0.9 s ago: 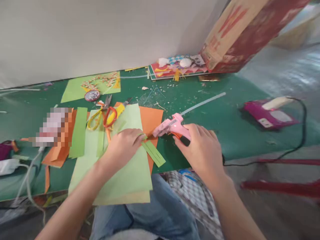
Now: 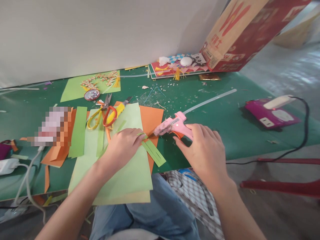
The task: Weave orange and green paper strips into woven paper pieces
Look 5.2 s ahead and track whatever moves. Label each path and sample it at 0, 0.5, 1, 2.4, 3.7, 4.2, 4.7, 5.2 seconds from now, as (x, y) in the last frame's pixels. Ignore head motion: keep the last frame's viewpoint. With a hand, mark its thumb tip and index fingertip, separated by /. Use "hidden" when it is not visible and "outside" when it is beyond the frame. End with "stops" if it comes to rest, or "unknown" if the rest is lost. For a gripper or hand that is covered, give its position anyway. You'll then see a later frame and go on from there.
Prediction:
pink hot glue gun: (176, 125) (199, 123) (203, 123) (198, 122) stops
woven orange and green paper strips: (148, 142) (148, 141) (149, 142) (145, 139) (91, 120) (111, 114) (118, 122) (121, 128)
left hand: (142, 134)/(143, 140) (144, 136)/(144, 139) (147, 135)/(144, 136) (140, 141)/(149, 129) (91, 124)/(84, 125) (110, 116)/(106, 119) (117, 122)/(113, 126) (118, 126)/(115, 132)
right hand: (176, 133)/(183, 130) (193, 130)/(203, 129) (198, 131)/(207, 130) (155, 138)/(152, 135) (137, 123)/(136, 125) (126, 116)/(130, 105) (126, 119)/(133, 120) (132, 119)/(131, 117)

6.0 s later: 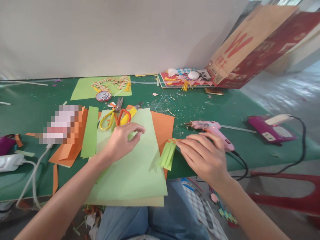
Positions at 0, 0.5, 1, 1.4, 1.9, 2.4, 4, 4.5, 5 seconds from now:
woven orange and green paper strips: (171, 141) (183, 148) (191, 135) (150, 132) (139, 125) (144, 123) (140, 123) (144, 128) (132, 116)
left hand: (141, 134)/(147, 134) (143, 137)/(148, 137) (143, 136)/(149, 136) (149, 136)/(149, 139) (141, 125)/(140, 134) (146, 126)/(145, 136) (145, 125)/(143, 134) (146, 130)/(144, 140) (135, 116)/(136, 128)
right hand: (182, 145)/(173, 147) (192, 155)/(181, 154) (204, 138)/(194, 140) (156, 132)/(156, 133) (168, 127)/(163, 124) (187, 119)/(183, 117) unknown

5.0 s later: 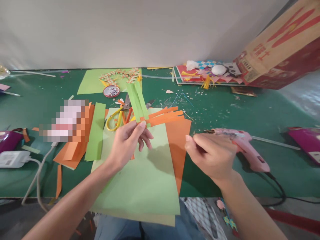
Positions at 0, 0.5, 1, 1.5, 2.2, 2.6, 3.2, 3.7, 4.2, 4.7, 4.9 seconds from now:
woven orange and green paper strips: (145, 121) (156, 129) (133, 109) (149, 121) (150, 123) (147, 124) (147, 123) (148, 126) stops
left hand: (148, 122)/(149, 137) (156, 130)/(154, 147) (134, 109)/(137, 126) (150, 124)/(152, 141) (145, 121)/(144, 140) (143, 119)/(138, 136) (144, 121)/(141, 138) (146, 124)/(143, 141) (147, 127)/(143, 144) stops
right hand: (189, 136)/(206, 160) (152, 167)/(154, 174) (147, 135)/(157, 148) (154, 118)/(164, 130) (154, 118)/(166, 131) (152, 120)/(162, 132) (157, 124)/(156, 113) (152, 126)/(150, 128) (158, 126)/(155, 132) (158, 125)/(155, 132) (155, 126)/(153, 133)

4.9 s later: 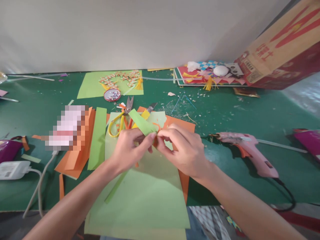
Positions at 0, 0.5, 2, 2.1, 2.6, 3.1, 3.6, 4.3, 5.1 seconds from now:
woven orange and green paper strips: (154, 135) (154, 135) (151, 129) (151, 129) (151, 130) (152, 130) (152, 131) (136, 120) (151, 129)
left hand: (154, 134)/(151, 152) (153, 135)/(149, 154) (147, 124)/(141, 146) (147, 124)/(141, 146) (148, 125)/(142, 146) (148, 126)/(143, 147) (147, 126)/(141, 148) (130, 111)/(127, 125) (149, 124)/(146, 140)
right hand: (161, 134)/(160, 141) (157, 136)/(158, 143) (152, 158)/(153, 165) (151, 158)/(152, 165) (144, 156)/(153, 162) (140, 161)/(151, 163) (138, 164)/(153, 166) (152, 136)/(160, 143) (154, 132)/(158, 136)

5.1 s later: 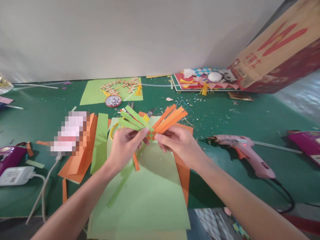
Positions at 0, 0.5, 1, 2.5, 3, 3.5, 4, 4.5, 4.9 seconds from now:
woven orange and green paper strips: (151, 133) (152, 137) (154, 138) (155, 135) (154, 135) (141, 128) (152, 140) (149, 137) (153, 141)
left hand: (149, 129)/(147, 144) (152, 132)/(149, 144) (153, 134)/(150, 144) (153, 133)/(146, 145) (152, 133)/(149, 142) (144, 125)/(142, 133) (145, 122)/(154, 134) (149, 130)/(148, 128) (154, 137)/(154, 131)
right hand: (154, 136)/(158, 140) (154, 134)/(163, 143) (156, 133)/(162, 141) (157, 131)/(170, 147) (158, 130)/(169, 144) (160, 127)/(159, 129) (162, 137)/(158, 143) (162, 128)/(157, 138) (154, 139)/(156, 143)

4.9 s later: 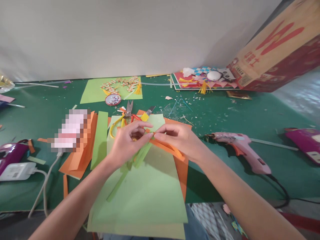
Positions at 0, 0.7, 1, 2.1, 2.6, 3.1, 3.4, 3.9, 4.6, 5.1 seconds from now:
pink hot glue gun: (242, 143) (242, 143) (242, 143) (242, 143) (235, 136) (231, 132) (214, 114) stops
woven orange and green paper strips: (151, 137) (152, 134) (152, 134) (117, 111) (104, 109) (100, 108) (103, 107) (99, 108) (91, 105) (99, 106)
scissors with red and yellow handles: (127, 119) (127, 119) (127, 119) (127, 119) (127, 119) (127, 119) (127, 119) (127, 119) (123, 123) (140, 119)
left hand: (152, 133)/(152, 128) (152, 135)/(155, 129) (151, 134)/(153, 124) (116, 111)/(116, 106) (104, 108)/(102, 110) (100, 110)/(96, 111) (103, 109)/(99, 111) (103, 110)/(98, 114) (96, 108)/(89, 110) (104, 108)/(100, 115)
right hand: (152, 135)/(154, 139) (151, 134)/(156, 138) (151, 133)/(156, 137) (156, 147)/(155, 152) unknown

